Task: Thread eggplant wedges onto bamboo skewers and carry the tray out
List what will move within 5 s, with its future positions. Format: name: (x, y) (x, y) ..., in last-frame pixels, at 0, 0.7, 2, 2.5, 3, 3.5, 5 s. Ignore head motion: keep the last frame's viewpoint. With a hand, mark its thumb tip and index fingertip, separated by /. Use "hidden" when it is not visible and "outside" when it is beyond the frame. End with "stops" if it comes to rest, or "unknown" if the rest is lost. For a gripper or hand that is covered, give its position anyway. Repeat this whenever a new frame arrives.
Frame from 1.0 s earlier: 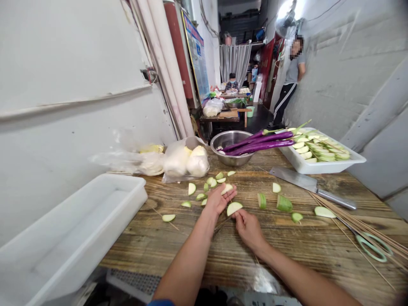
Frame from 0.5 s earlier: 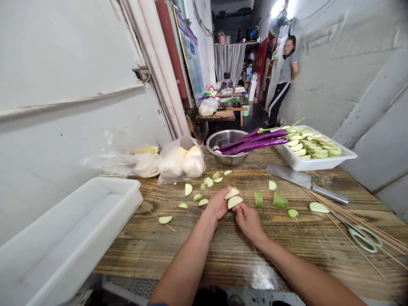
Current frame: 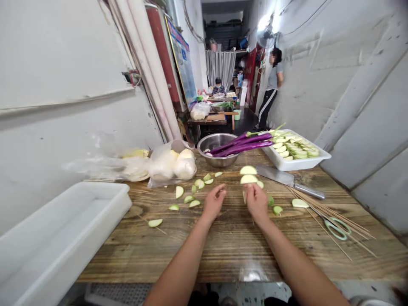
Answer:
bamboo skewer with eggplant wedges: (249, 180) (261, 176) (220, 206) stops
pale eggplant wedge: (248, 171) (261, 167) (215, 198) stops
pale eggplant wedge: (245, 196) (251, 201) (201, 181) (201, 181) (202, 182) (202, 182) (207, 184)
left hand: (227, 189)/(226, 182) (253, 206)/(250, 200) (195, 177)/(203, 175) (196, 179)/(204, 175) (198, 179)/(204, 177) (198, 178)/(205, 177) (206, 181)/(210, 180)
right hand: (250, 184)/(244, 187) (261, 179)/(255, 180) (223, 210)/(220, 218) stops

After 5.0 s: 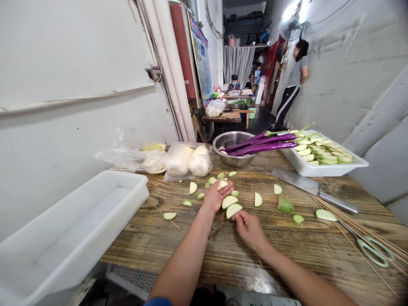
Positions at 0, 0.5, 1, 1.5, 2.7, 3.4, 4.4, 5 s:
bamboo skewer with eggplant wedges: (234, 210) (235, 209) (236, 208) (237, 206) (255, 189) (235, 208) stops
pale eggplant wedge: (229, 201) (231, 201) (232, 199) (234, 197) (253, 180) (230, 199) stops
pale eggplant wedge: (222, 184) (224, 185) (227, 187) (232, 189) (252, 171) (226, 193) stops
pale eggplant wedge: (258, 200) (258, 200) (258, 200) (258, 200) (233, 179) (216, 181) stops
left hand: (220, 181)/(225, 181) (222, 181)/(226, 181) (226, 183)/(230, 183) (230, 184)/(234, 184) (228, 180)/(233, 173) (211, 178)/(218, 176) stops
right hand: (237, 216)/(233, 222) (237, 214)/(233, 221) (238, 212)/(234, 219) (238, 210)/(235, 216) (257, 194)/(250, 197) (238, 213)/(235, 220) stops

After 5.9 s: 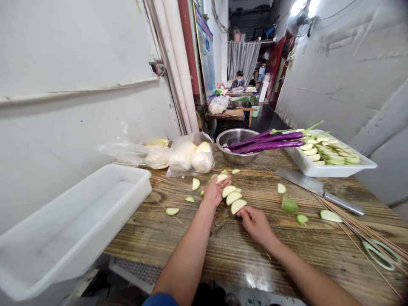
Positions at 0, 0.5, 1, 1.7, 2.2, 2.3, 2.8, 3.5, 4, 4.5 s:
bamboo skewer with eggplant wedges: (238, 206) (238, 206) (237, 206) (236, 207) (236, 207) (236, 207) (237, 206) (237, 201) (242, 199) (262, 189)
pale eggplant wedge: (233, 198) (234, 198) (233, 199) (231, 198) (232, 198) (232, 198) (232, 197) (233, 192) (238, 190) (262, 178)
pale eggplant wedge: (229, 190) (229, 191) (228, 192) (228, 191) (228, 190) (228, 190) (229, 190) (229, 185) (235, 184) (261, 168)
pale eggplant wedge: (222, 178) (223, 179) (224, 181) (224, 182) (226, 182) (226, 182) (227, 182) (225, 178) (231, 177) (259, 158)
left hand: (217, 175)/(224, 174) (219, 176)/(224, 175) (220, 176)/(225, 177) (222, 177)/(226, 178) (223, 177)/(228, 179) (224, 177)/(228, 179) (225, 178)/(229, 179) (217, 172)/(228, 172) (224, 177)/(228, 176) (232, 182)/(234, 182)
right hand: (241, 212)/(238, 218) (242, 211)/(238, 218) (240, 212)/(236, 219) (239, 212)/(235, 219) (239, 211)/(234, 218) (239, 211)/(234, 218) (239, 211)/(235, 218) (239, 205)/(237, 212) (244, 202)/(240, 209) (264, 196)/(256, 199)

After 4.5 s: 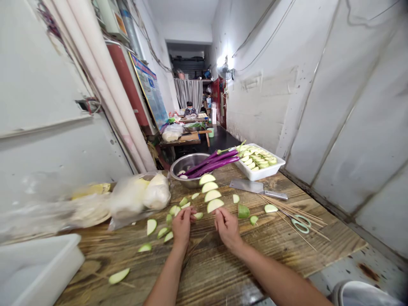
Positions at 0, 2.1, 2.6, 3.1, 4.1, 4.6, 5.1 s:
thin bamboo skewer: hidden hidden hidden (294, 219) (284, 232) (282, 232) (227, 239)
pale eggplant wedge: (242, 211) (242, 211) (242, 211) (242, 211) (242, 211) (235, 215) (191, 211)
left hand: (190, 208)/(193, 207) (199, 216)/(202, 212) (205, 213)/(209, 208) (201, 214)/(205, 209) (240, 221)/(246, 209) (232, 216)/(237, 212) (189, 211)/(193, 205)
right hand: (217, 212)/(212, 217) (273, 193)/(277, 196) unknown

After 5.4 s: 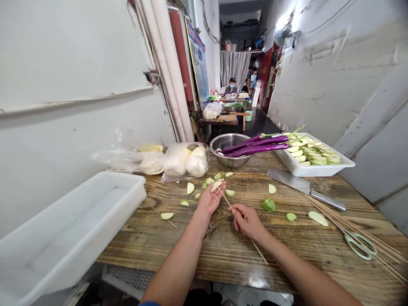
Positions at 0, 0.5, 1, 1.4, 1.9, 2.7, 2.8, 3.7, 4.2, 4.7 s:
thin bamboo skewer: (241, 222) (242, 226) (246, 229) (247, 229) (247, 228) (247, 229) (247, 229) (246, 231) stops
pale eggplant wedge: (216, 185) (217, 185) (222, 186) (224, 185) (225, 186) (225, 186) (225, 186) (226, 187) (228, 188) (229, 191)
left hand: (214, 183)/(217, 181) (215, 181)/(219, 180) (220, 183)/(223, 181) (222, 183)/(224, 181) (223, 183)/(226, 181) (223, 183)/(226, 182) (223, 183)/(226, 182) (224, 183)/(227, 183) (226, 185)/(229, 184) (228, 188)/(230, 186)

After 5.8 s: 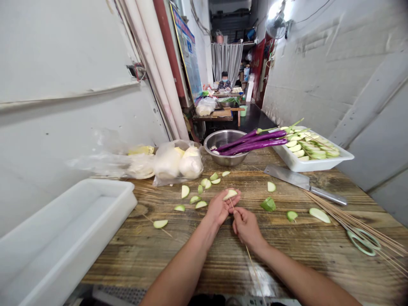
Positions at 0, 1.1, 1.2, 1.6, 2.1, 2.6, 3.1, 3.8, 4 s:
thin bamboo skewer: (243, 235) (244, 227) (244, 225) (243, 232) (246, 209) (279, 190) (271, 192) (243, 224) (244, 219)
pale eggplant wedge: (230, 194) (233, 195) (232, 194) (228, 194) (245, 192) (286, 177) (273, 181) (232, 206) (236, 202)
pale eggplant wedge: (266, 205) (266, 205) (266, 205) (266, 205) (266, 205) (267, 203) (261, 198) (213, 180) (209, 187)
left hand: (229, 191)/(233, 189) (223, 185)/(235, 187) (224, 185)/(233, 187) (227, 190)/(231, 190) (233, 191)/(235, 186) (272, 213)/(279, 201) (266, 209)/(271, 192) (212, 179)/(214, 175) (212, 181)/(214, 177)
right hand: (233, 210)/(228, 213) (234, 205)/(234, 211) (233, 206)/(233, 212) (234, 211)/(232, 219) (246, 198)/(241, 203) (285, 182)/(277, 181) (273, 184)/(268, 184) (235, 211)/(234, 217) (237, 208)/(236, 213)

